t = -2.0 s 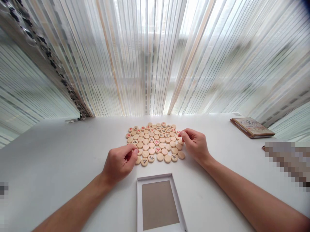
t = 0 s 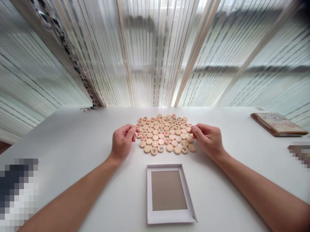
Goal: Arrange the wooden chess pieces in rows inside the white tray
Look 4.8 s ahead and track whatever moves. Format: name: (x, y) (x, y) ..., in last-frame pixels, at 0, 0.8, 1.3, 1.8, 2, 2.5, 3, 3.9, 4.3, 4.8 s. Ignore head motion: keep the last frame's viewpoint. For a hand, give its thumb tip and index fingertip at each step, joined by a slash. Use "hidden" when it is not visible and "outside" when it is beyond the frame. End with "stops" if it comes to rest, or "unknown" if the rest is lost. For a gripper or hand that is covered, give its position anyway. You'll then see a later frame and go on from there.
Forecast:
round wooden chess piece with black character: (177, 150) (177, 150) (177, 150) (177, 150) (177, 150) (176, 149) (179, 150) (179, 154) (179, 158) (179, 158)
round wooden chess piece with black character: (147, 149) (147, 149) (147, 149) (147, 149) (147, 149) (147, 149) (147, 149) (142, 153) (142, 153) (146, 164)
left hand: (135, 128)/(139, 134) (140, 132)/(142, 139) (143, 133)/(143, 141) (146, 137)/(148, 139) (154, 148)/(155, 147) (155, 149)/(154, 149) (143, 139)/(143, 139) (144, 153)/(145, 152) (144, 147)/(146, 149) (143, 147)/(146, 142)
right hand: (192, 126)/(190, 135) (193, 125)/(191, 135) (196, 122)/(192, 132) (188, 129)/(187, 135) (179, 139)/(178, 139) (174, 148)/(177, 151) (186, 138)/(186, 140) (180, 150)/(178, 154) (184, 145)/(181, 148) (186, 142)/(182, 140)

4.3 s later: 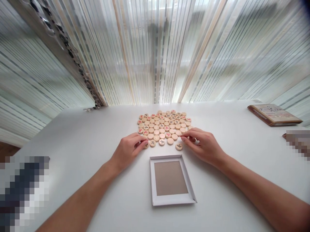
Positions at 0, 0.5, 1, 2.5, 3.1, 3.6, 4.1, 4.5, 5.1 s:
round wooden chess piece with black character: (145, 145) (147, 155) stops
left hand: (147, 141)/(148, 143) (145, 141)/(148, 136) (144, 140)/(147, 140) (152, 140)/(156, 139) (152, 141)/(152, 138) (149, 135)/(151, 135) (148, 135)/(150, 135) (148, 135)/(150, 135) (160, 137)/(161, 140)
right hand: (184, 137)/(181, 140) (185, 134)/(182, 133) (183, 139)/(180, 139) (187, 135)/(186, 138) (192, 143)/(192, 142) (191, 136)/(190, 140) (191, 133)/(190, 134) (190, 135)/(185, 134) (192, 129)/(189, 132)

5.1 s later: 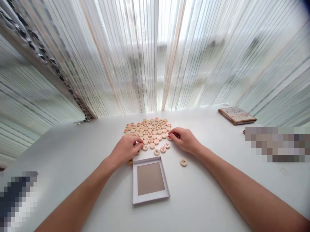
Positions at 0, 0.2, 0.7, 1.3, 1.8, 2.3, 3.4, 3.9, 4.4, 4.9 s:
left hand: (142, 144)/(144, 146) (143, 145)/(143, 147) (142, 142)/(143, 148) (141, 140)/(144, 144) (152, 145)/(151, 146) (153, 146)/(152, 147) (142, 138)/(143, 138) (145, 143)/(144, 143) (145, 142)/(143, 144) (145, 140)/(144, 144)
right hand: (171, 134)/(169, 137) (171, 134)/(170, 136) (164, 139)/(160, 136) (165, 140)/(164, 139) (165, 138)/(165, 139) (165, 136)/(163, 136) (162, 140)/(160, 141) (158, 144)/(157, 143) (155, 146)/(157, 148) (158, 142)/(161, 147)

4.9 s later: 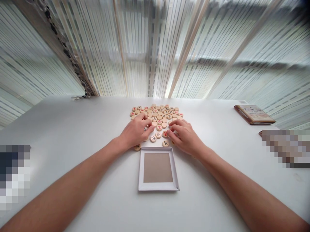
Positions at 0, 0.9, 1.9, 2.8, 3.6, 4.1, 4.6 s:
left hand: (154, 126)/(151, 130) (149, 124)/(149, 125) (150, 124)/(148, 127) (144, 123)/(143, 124) (145, 119)/(140, 126) (145, 120)/(142, 126) (143, 118)/(141, 123)
right hand: (168, 130)/(170, 136) (170, 124)/(167, 126) (176, 120)/(174, 120) (175, 123)/(173, 125) (177, 121)/(175, 125) (177, 121)/(176, 125) (182, 118)/(181, 119)

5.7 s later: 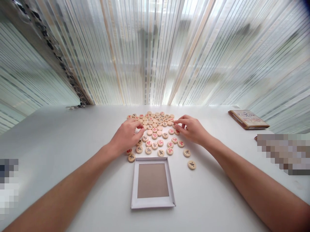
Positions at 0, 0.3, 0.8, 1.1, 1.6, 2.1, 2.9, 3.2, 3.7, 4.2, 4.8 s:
left hand: (144, 129)/(143, 132) (150, 128)/(151, 131) (151, 133)/(151, 136) (151, 131)/(150, 136) (150, 127)/(151, 133) (149, 128)/(147, 136) (149, 129)/(150, 131) (150, 129)/(151, 130) (150, 129)/(150, 130) (150, 130)/(149, 131) (150, 127)/(146, 133)
right hand: (175, 125)/(173, 125) (179, 129)/(174, 132) (177, 126)/(176, 132) (179, 124)/(178, 128) (166, 131)/(163, 131) (160, 136)/(161, 139) (164, 132)/(162, 135) (165, 131)/(157, 130) (164, 134)/(156, 133) (163, 134)/(162, 137) (165, 130)/(166, 136)

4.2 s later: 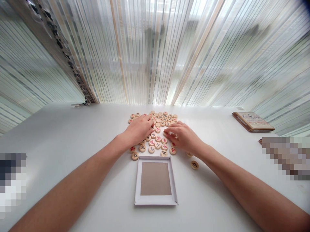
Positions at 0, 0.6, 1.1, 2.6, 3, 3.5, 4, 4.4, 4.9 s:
left hand: (153, 129)/(152, 130) (153, 126)/(149, 132) (153, 125)/(151, 129) (149, 124)/(144, 133) (148, 124)/(148, 129) (143, 126)/(143, 128) (146, 124)/(142, 131) (141, 121)/(138, 126) (141, 124)/(138, 125)
right hand: (166, 134)/(165, 136) (168, 129)/(169, 135) (169, 130)/(169, 133) (176, 128)/(174, 130) stops

